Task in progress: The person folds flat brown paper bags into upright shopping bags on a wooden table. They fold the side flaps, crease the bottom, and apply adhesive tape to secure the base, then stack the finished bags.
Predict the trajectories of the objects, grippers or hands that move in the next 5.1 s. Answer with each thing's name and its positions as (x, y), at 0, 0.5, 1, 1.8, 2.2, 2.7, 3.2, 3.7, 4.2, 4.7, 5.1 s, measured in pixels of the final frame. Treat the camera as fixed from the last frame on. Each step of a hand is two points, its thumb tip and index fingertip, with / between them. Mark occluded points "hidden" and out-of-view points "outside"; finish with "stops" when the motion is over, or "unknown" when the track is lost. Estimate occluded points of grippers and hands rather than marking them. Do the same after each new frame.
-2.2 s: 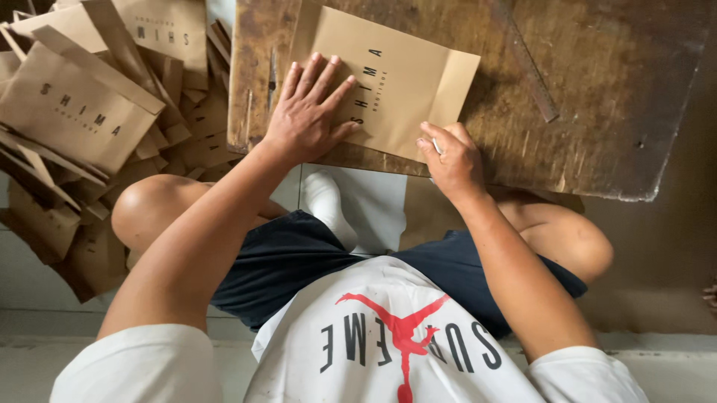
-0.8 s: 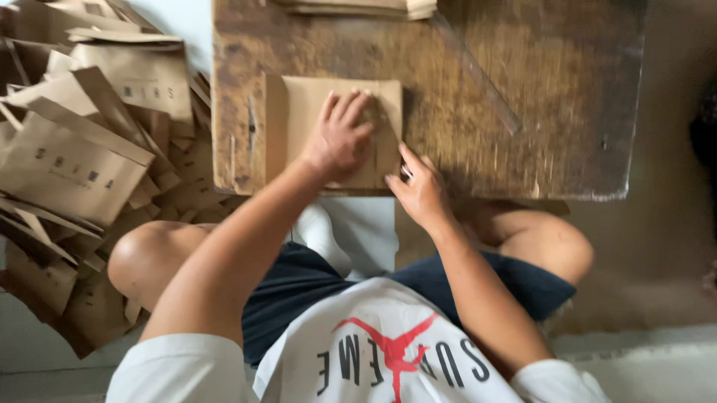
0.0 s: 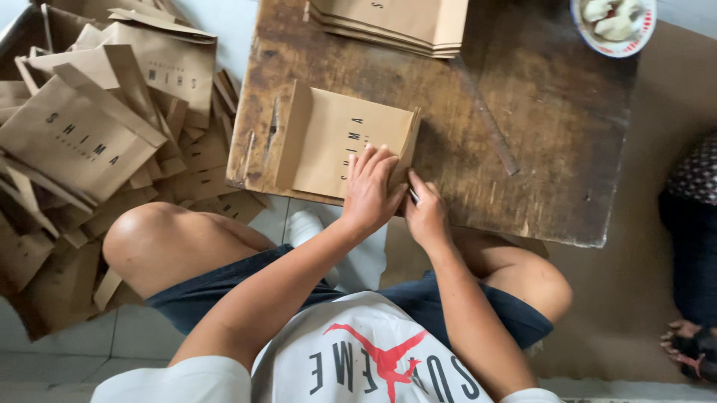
brown SHIMA paper bag: (347, 143) (344, 152) (342, 150) (341, 155) (342, 142) (352, 148) (348, 143) (341, 158) (339, 158) (341, 159) (338, 152)
small white creasing tool: (412, 195) (411, 197) (411, 196) (407, 134) (405, 170) (411, 160) (416, 150) (402, 174) (397, 190) (411, 167) (400, 102)
left hand: (405, 187)/(394, 157) (394, 181)/(402, 140) (394, 188)/(404, 143) (389, 189)/(400, 139) (383, 191)/(398, 127) (379, 209)/(363, 205) (375, 180)/(363, 131) (378, 171)/(396, 144) (389, 184)/(389, 144) (387, 184)/(392, 141) (387, 179)/(388, 129)
right hand: (407, 194)/(409, 171) (393, 203)/(411, 173) (395, 199)/(407, 173) (413, 138)/(413, 130) (413, 172)/(412, 173) (390, 199)/(390, 199) (415, 156)/(417, 154) (398, 176)/(394, 167) (390, 191)/(396, 166) (408, 170)/(411, 167) (399, 102)/(397, 103)

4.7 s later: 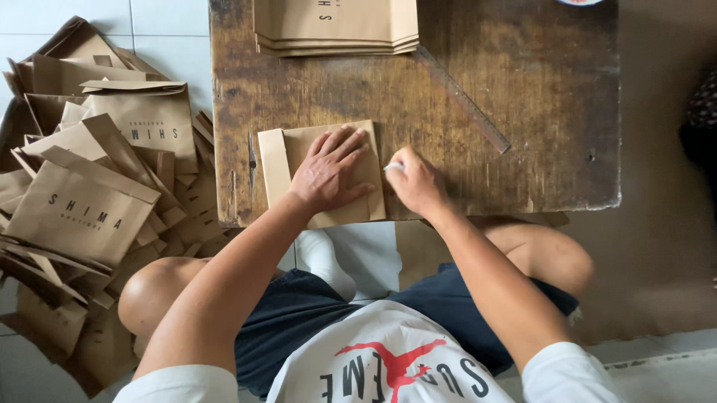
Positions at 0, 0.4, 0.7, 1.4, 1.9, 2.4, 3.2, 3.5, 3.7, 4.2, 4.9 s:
brown SHIMA paper bag: (322, 175) (317, 168) (311, 162) (252, 176) (98, 249) stops
brown SHIMA paper bag: (334, 18) (334, 18) (334, 18) (334, 18) (334, 18) outside outside outside outside (343, 139) (347, 132)
small white creasing tool: (393, 167) (368, 104) (375, 187) (327, 192) (276, 116) hidden hidden hidden hidden hidden (388, 196)
left hand: (372, 190)/(367, 147) (370, 184)/(361, 135) (366, 191)/(355, 129) (288, 222)/(304, 209) (186, 207)/(174, 197) (332, 52)/(332, 35) (315, 46)/(317, 45) (321, 52)/(325, 42) (318, 38)/(322, 34) (364, 233)/(358, 200) (288, 158)/(285, 134)
right hand: (390, 171)/(394, 166) (367, 105)/(366, 106) (374, 185)/(380, 194) (306, 198)/(315, 179) (261, 122)/(257, 114) (381, 62)/(384, 28) (390, 49)/(386, 40) (389, 41)/(383, 39) (386, 42)/(390, 42) (374, 210)/(365, 193) (381, 205)/(378, 184)

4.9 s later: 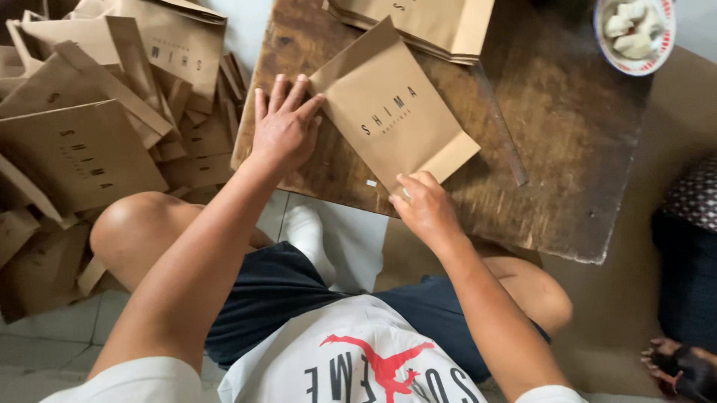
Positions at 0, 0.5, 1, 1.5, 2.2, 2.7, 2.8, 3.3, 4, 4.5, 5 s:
brown SHIMA paper bag: (392, 114) (408, 137) (421, 139) (423, 140) (420, 143) (423, 141) (420, 139) (414, 141) (412, 143) (392, 129) (367, 143)
small white creasing tool: (404, 193) (395, 194) (395, 193) (400, 194) (372, 214) (373, 211) (383, 203) (394, 139) (431, 160) (470, 237) (444, 164)
left hand: (318, 123)/(322, 98) (374, 189)/(370, 180) (369, 187)/(375, 177) (375, 187)/(370, 181) (381, 111)/(391, 69) (377, 107)/(382, 83) (375, 107)/(384, 66) (377, 109)/(380, 91) (379, 109)/(387, 101) (349, 165)/(331, 128) (374, 200)/(380, 155)
right hand: (394, 199)/(398, 178) (379, 193)/(376, 188) (374, 195)/(381, 171) (388, 191)/(384, 177) (373, 213)/(368, 205) (367, 211)/(371, 203) (378, 205)/(387, 199) (389, 140)/(390, 136) (438, 160)/(433, 162) (460, 234)/(465, 235) (432, 166)/(433, 147)

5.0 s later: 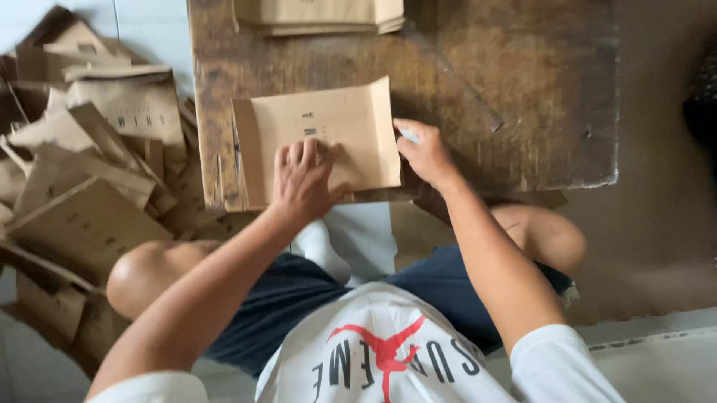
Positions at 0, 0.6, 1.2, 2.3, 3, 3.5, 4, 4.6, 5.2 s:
brown SHIMA paper bag: (318, 141) (303, 148) (305, 148) (305, 145) (313, 144) (304, 157) (295, 159) (298, 162) (293, 150)
small white creasing tool: (409, 134) (382, 171) (390, 155) (388, 184) (374, 129) (378, 155) (362, 177) (363, 158) (349, 129)
left hand: (347, 193)/(335, 148) (351, 151)/(340, 112) (360, 166)/(356, 119) (359, 166)/(359, 127) (344, 170)/(319, 126) (336, 160)/(334, 144) (342, 163)/(338, 133) (347, 170)/(340, 127) (340, 172)/(330, 112)
right hand: (398, 140)/(393, 121) (366, 178)/(378, 143) (386, 155)/(390, 151) (397, 185)/(388, 185) (375, 135)/(376, 133) (373, 160)/(367, 146) (354, 179)/(357, 155) (358, 161)/(359, 158) (356, 127)/(353, 136)

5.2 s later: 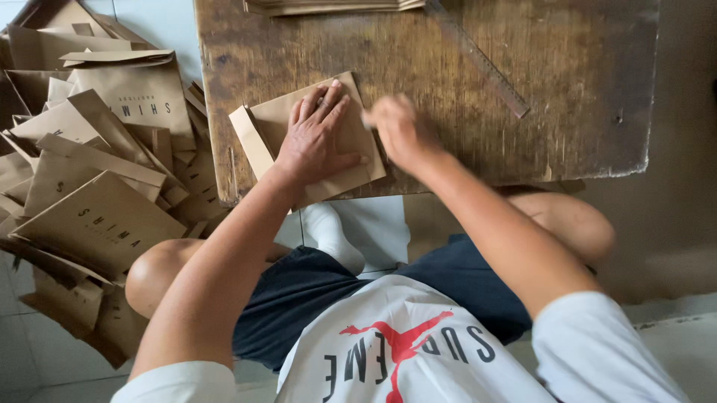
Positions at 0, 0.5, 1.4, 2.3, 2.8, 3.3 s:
brown SHIMA paper bag: (307, 140) (311, 152) (91, 216) stops
brown SHIMA paper bag: outside outside outside outside outside (338, 79)
small white creasing tool: (367, 118) (403, 177) (295, 136) hidden hidden (391, 153)
left hand: (358, 164)/(347, 99) (352, 208)/(369, 161) (236, 181)/(218, 177) (316, 8)/outside (310, 1)/outside (317, 143)/(322, 124)
right hand: (376, 115)/(372, 125) (394, 179)/(403, 180) (278, 149)/(273, 139) (391, 14)/outside outside (385, 154)/(374, 143)

